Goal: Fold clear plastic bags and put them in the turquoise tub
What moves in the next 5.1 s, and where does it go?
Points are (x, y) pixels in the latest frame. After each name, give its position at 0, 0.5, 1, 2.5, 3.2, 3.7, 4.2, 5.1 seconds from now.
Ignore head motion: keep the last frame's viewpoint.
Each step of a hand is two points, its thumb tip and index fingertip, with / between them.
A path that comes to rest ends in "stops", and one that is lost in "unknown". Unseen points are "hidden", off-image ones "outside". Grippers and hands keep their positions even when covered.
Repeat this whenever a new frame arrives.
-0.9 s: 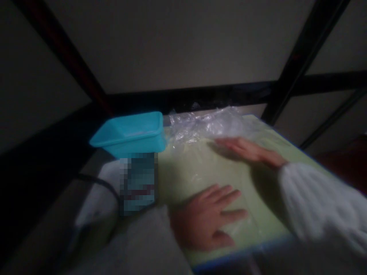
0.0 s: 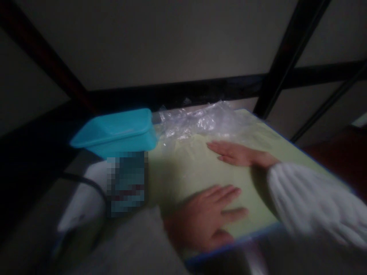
left hand: (237, 246)/(249, 214) outside/(263, 233) (242, 253)/(249, 209) (245, 266)/(253, 217) (217, 214)/(225, 179) (225, 258)/(235, 205) (241, 261)/(251, 222) (246, 269)/(253, 232)
right hand: (219, 160)/(209, 147) (220, 159)/(208, 147) (215, 166)/(201, 153) (192, 164)/(178, 157) stops

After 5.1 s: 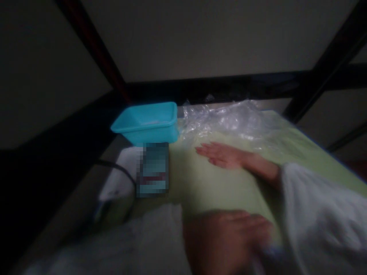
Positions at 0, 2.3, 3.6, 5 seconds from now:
left hand: outside/(274, 243) (187, 156)/(195, 156) outside/(266, 235) outside/(271, 231)
right hand: (210, 162)/(197, 152) outside/(194, 239) (235, 161)/(221, 147) unknown

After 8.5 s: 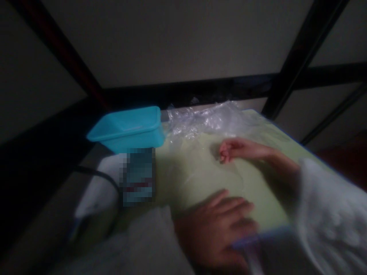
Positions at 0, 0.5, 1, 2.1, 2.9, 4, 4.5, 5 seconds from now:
clear plastic bag: (214, 181) (213, 182) (214, 181) (213, 182) (212, 185) (220, 189) stops
right hand: (224, 158)/(221, 155) (227, 160)/(226, 160) (228, 163)/(232, 164) (219, 151)/(215, 153) (222, 145)/(221, 146) (215, 156)/(207, 157) (214, 152)/(214, 152) (215, 163)/(204, 162)

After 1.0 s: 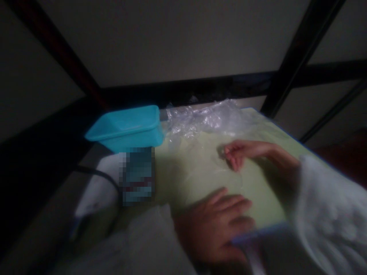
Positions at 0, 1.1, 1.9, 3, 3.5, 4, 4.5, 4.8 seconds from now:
clear plastic bag: (213, 180) (212, 180) (212, 183) (219, 187) (221, 185) (220, 186) stops
left hand: (252, 269)/(255, 226) (249, 269)/(257, 227) (173, 166)/(176, 166) (192, 157)/(188, 164) (200, 181)/(207, 173) (210, 202)/(217, 179) (230, 240)/(238, 206) (232, 252)/(240, 212)
right hand: (227, 161)/(231, 163) (218, 150)/(214, 152) (221, 143)/(220, 145) (214, 155)/(207, 156) (213, 151)/(213, 150) (214, 162)/(204, 160) (213, 180)/(196, 167) (213, 182)/(196, 166)

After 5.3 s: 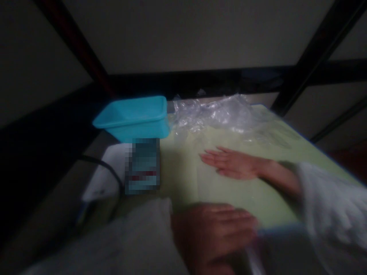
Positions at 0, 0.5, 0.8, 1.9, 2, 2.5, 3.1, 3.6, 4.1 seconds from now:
left hand: outside/(260, 236) (212, 194)/(221, 170) (193, 150)/(212, 158) (201, 155)/(216, 168) stops
right hand: (219, 174)/(202, 158) (227, 154)/(213, 142) (240, 142)/(227, 154) (263, 245)/(261, 228) (271, 248)/(265, 230) (276, 246)/(276, 235) (270, 225)/(275, 228) (249, 204)/(248, 210) (250, 207)/(245, 211)

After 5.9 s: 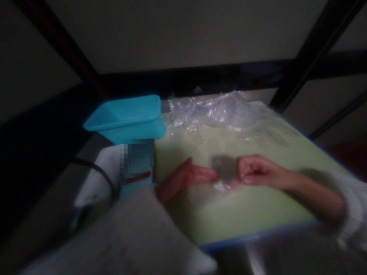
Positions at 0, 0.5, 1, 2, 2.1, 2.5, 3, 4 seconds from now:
clear plastic bag: (217, 182) (220, 169) (220, 164) (220, 167) (220, 166) (220, 165) (219, 166) (218, 171)
left hand: (198, 158)/(215, 177) (208, 173)/(215, 172) (201, 160)/(212, 157) unknown
right hand: (243, 184)/(246, 181) (239, 145)/(241, 146) (244, 164)/(232, 135) (242, 168)/(241, 164) (241, 168)/(238, 158) (240, 170)/(232, 154) (240, 172)/(232, 158) (235, 190)/(224, 181)

